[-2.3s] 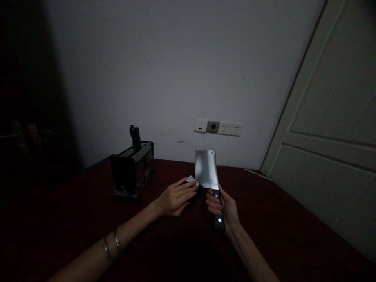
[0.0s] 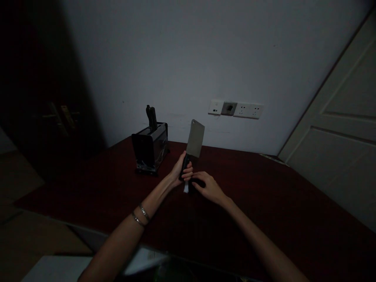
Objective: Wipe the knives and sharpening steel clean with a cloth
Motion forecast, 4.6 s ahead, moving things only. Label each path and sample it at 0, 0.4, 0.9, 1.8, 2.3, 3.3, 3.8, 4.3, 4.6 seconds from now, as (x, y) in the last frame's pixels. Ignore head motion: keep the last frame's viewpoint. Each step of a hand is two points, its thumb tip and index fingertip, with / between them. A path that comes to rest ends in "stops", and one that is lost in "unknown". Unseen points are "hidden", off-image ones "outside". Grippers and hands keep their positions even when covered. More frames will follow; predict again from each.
steel cleaver with black handle: (193, 147) (190, 148) (187, 148) (192, 151) (195, 152) (200, 148) (200, 156) stops
black and white cloth: (192, 186) (192, 184) (192, 184) (205, 175) (209, 125) (197, 152) (202, 131) (211, 130) (217, 134)
left hand: (185, 152)/(187, 167) (182, 153)/(183, 166) (180, 153)/(181, 164) (184, 156)/(184, 168) (187, 158)/(187, 171) (191, 160)/(191, 174) (192, 161)/(192, 177) stops
right hand: (194, 185)/(190, 180) (194, 183)/(189, 173) (196, 186)/(187, 181) (199, 177)/(200, 176) (212, 128)/(210, 120) (201, 159)/(188, 153) (204, 136)/(193, 130) (218, 135)/(207, 127) (219, 142)/(207, 132)

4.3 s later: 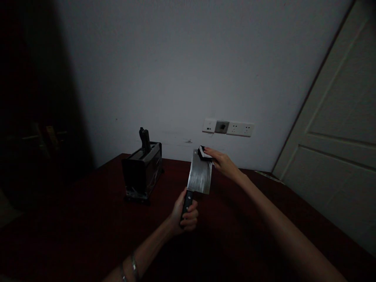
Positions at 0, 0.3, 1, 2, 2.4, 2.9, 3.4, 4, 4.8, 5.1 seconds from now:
steel cleaver with black handle: (197, 182) (199, 183) (200, 184) (196, 179) (201, 184) (204, 189) (203, 179) (208, 191) (202, 181) (198, 182)
black and white cloth: (207, 154) (213, 159) (211, 162) (205, 186) (207, 172) (209, 159) (199, 191) (217, 158) (209, 196) (216, 170)
left hand: (188, 189)/(187, 211) (189, 191)/(188, 212) (190, 192)/(188, 213) (186, 189)/(185, 208) (190, 192)/(189, 213) (193, 195)/(193, 218) (191, 193)/(192, 214) (195, 196)/(195, 222) (191, 192)/(191, 214) (190, 191)/(189, 212)
right hand: (213, 159)/(202, 151) (216, 168)/(203, 158) (213, 170)/(201, 161) (213, 196)/(195, 190) (211, 181)/(196, 172) (210, 166)/(199, 159) (203, 203)/(188, 192) (219, 165)/(209, 155) (211, 203)/(202, 191) (221, 178)/(214, 166)

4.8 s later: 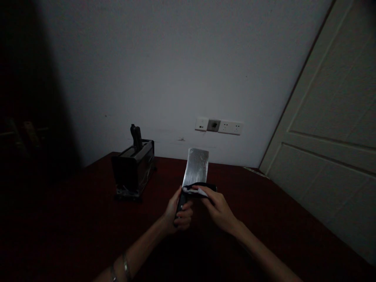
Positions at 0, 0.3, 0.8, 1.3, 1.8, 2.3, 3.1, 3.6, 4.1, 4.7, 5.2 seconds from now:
steel cleaver with black handle: (193, 177) (190, 178) (193, 172) (195, 174) (197, 175) (197, 176) (189, 170) (196, 170) stops
black and white cloth: (199, 190) (206, 165) (196, 179) (198, 182) (199, 184) (203, 186) (220, 179) (204, 173) (202, 177) stops
left hand: (183, 188)/(182, 209) (182, 186)/(180, 206) (181, 187)/(183, 207) (183, 188)/(184, 210) (184, 188)/(184, 211) (183, 188)/(185, 210) (194, 194)/(188, 199) (201, 201)/(194, 204) (199, 201)/(196, 204) stops
right hand: (202, 197)/(193, 186) (211, 173)/(204, 161) (196, 191)/(184, 182) (194, 193)/(186, 189) (194, 195)/(186, 190) (206, 189)/(198, 187) (222, 172)/(218, 167) (205, 183)/(191, 181) (197, 186)/(192, 178) (196, 191)/(193, 190) (195, 186)/(192, 185)

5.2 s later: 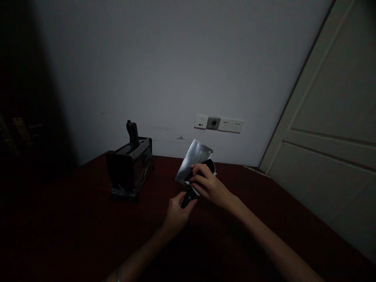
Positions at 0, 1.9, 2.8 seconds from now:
steel cleaver with black handle: (193, 168) (192, 171) (167, 161)
black and white cloth: (201, 175) (206, 218) (206, 218)
left hand: (196, 200)/(193, 202) (197, 162)/(199, 173) (181, 141)/(185, 139)
right hand: (194, 184)/(191, 184) (194, 190)/(186, 177) (175, 118)/(175, 104)

